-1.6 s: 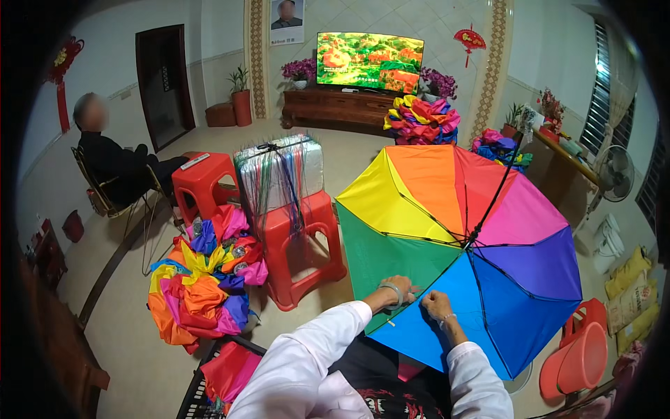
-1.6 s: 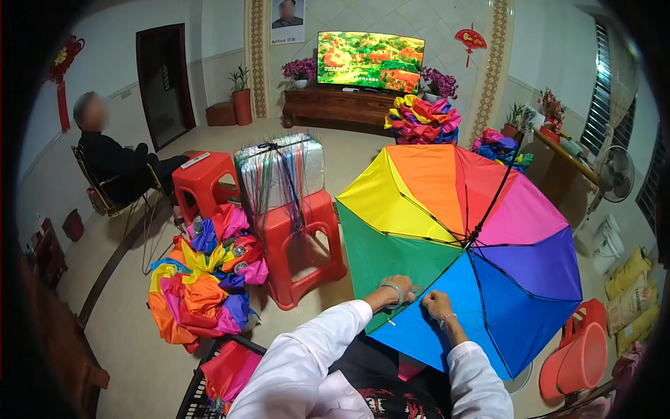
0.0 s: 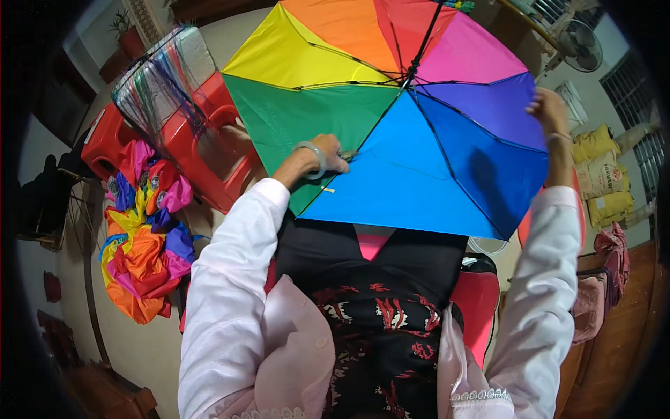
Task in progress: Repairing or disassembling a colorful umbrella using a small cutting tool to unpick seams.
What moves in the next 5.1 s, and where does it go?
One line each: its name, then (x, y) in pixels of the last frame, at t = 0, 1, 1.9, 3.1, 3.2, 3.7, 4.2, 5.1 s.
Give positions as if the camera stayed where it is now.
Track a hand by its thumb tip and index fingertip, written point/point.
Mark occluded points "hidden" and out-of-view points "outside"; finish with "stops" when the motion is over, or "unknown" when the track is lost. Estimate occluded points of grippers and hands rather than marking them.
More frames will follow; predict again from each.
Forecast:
open rainbow umbrella: (402, 96) (386, 89) (391, 95) (391, 130) stops
small blue thread snips: (347, 156) (348, 152) (365, 161) (343, 158) (344, 158) (344, 158) (342, 162) (336, 155)
needle with thread: (527, 108) hidden hidden (367, 163) stops
left hand: (339, 168)/(330, 161) (349, 163)/(340, 159) (358, 169)/(352, 168) (354, 168)/(353, 175) (354, 167)/(353, 174) (358, 165)/(356, 174) (355, 165)/(354, 171) (348, 162)/(349, 169)
right hand: (532, 91)/(528, 94) (516, 181)/(515, 183) unknown

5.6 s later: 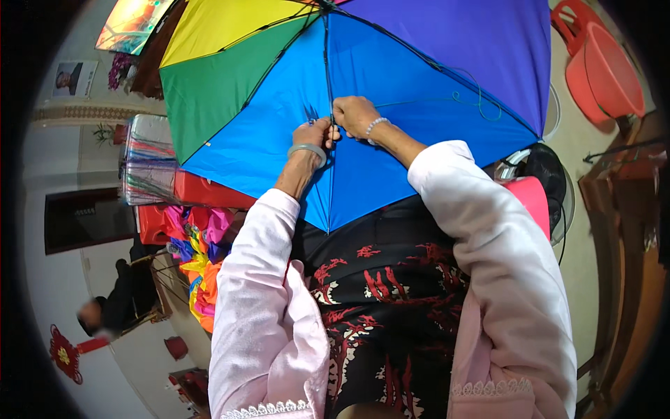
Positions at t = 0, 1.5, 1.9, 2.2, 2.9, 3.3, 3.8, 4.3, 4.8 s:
open rainbow umbrella: (340, 63) (336, 48) (333, 49) (338, 55) (341, 63) stops
small blue thread snips: (311, 117) (333, 110) (321, 114) (318, 115) (317, 115) (309, 121) stops
needle with thread: (334, 111) hidden (354, 90) (345, 103) (338, 106) (347, 108) stops
left hand: (328, 116)/(332, 123) (351, 115)/(345, 119) (338, 113)/(340, 121) (334, 115)/(337, 122) (334, 111)/(335, 119) (323, 115)/(327, 122) stops

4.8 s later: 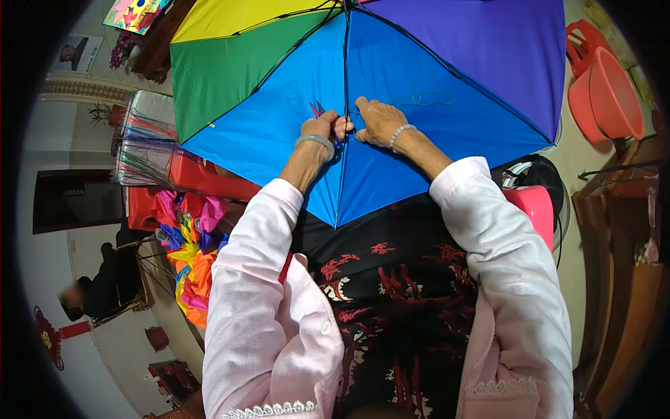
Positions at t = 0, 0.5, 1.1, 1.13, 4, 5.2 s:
open rainbow umbrella: (358, 58) (356, 56) (358, 53) (359, 53) (356, 19) (345, 19)
small blue thread snips: (318, 113) (327, 109) (317, 115) (318, 114) (329, 84) (315, 82)
needle with thread: (358, 109) (356, 108) (358, 108) (359, 107) hidden outside
left hand: (334, 111)/(338, 116) (340, 109)/(348, 120) (331, 110)/(338, 117) (332, 111)/(339, 117) (327, 90)/(326, 85) (320, 81)/(317, 88)

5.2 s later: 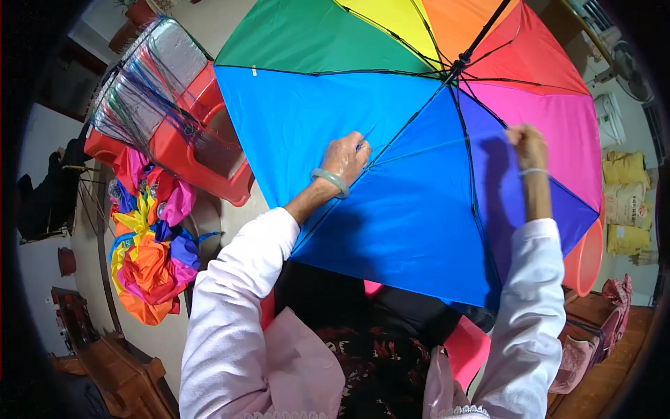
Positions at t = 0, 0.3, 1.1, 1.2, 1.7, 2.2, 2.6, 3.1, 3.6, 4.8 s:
open rainbow umbrella: (431, 105) (429, 112) (431, 114) (430, 115) (432, 117) (424, 116) (425, 111) stops
small blue thread snips: (361, 144) (361, 144) (363, 143) (369, 146) (384, 160) (352, 133) (358, 138) (359, 138) (371, 153) (369, 165)
needle with thread: (507, 133) (514, 152) (419, 155) (420, 155) (468, 140) (405, 171) (371, 162) (628, 146) hidden (386, 162)
left hand: (367, 146)/(359, 149) (368, 150)/(358, 152) (368, 157)/(358, 157) (369, 160)/(360, 157) (377, 169)/(372, 158) (372, 143)/(369, 149) (370, 144)/(366, 149) (369, 146)/(363, 153) (375, 162)/(372, 159) (355, 173)/(351, 163)
right hand: (523, 123)/(514, 130) (530, 140)/(525, 139) (425, 160)/(430, 159) (428, 159)/(432, 158) (471, 144)/(476, 144) (418, 172)/(415, 169) (373, 162)/(373, 162) (648, 145)/(641, 134) (652, 221)/(649, 214) (387, 168)/(393, 162)

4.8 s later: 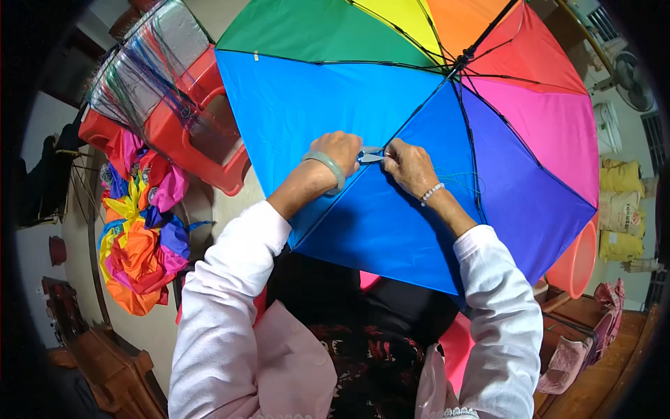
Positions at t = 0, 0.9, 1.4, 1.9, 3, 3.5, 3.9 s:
small blue thread snips: (370, 155) (377, 158) (360, 157) (316, 137) (394, 166) (397, 189) (380, 170)
needle with thread: (386, 153) (385, 156) (499, 132) hidden hidden (482, 150) (412, 176)
left hand: (355, 163)/(351, 152) (358, 159)/(353, 162) (350, 171)/(341, 162) (298, 137)/(289, 134) (382, 173)/(377, 170) (386, 192)/(382, 192) (377, 184)/(370, 189)
right hand: (387, 160)/(394, 154) (388, 157)/(393, 161) (503, 141)/(499, 131) (648, 253)/(647, 249) (548, 228)/(548, 228) (492, 155)/(492, 152) (413, 176)/(417, 177)

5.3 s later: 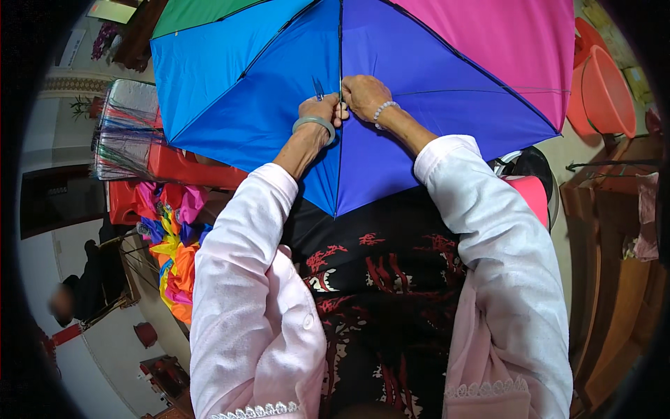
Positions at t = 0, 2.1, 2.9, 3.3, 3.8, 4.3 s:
open rainbow umbrella: (356, 58) (360, 29) (354, 41) stops
small blue thread snips: (319, 93) (333, 87) (319, 92) (318, 92) (305, 100) (305, 98)
needle with thread: (342, 89) (587, 17) (348, 91) (343, 88) (352, 91) (351, 91)
left hand: (339, 93)/(340, 102) (354, 94)/(346, 103) (337, 95)/(338, 100) (339, 93)/(340, 100) (324, 98)/(326, 103) (323, 95)/(329, 101)

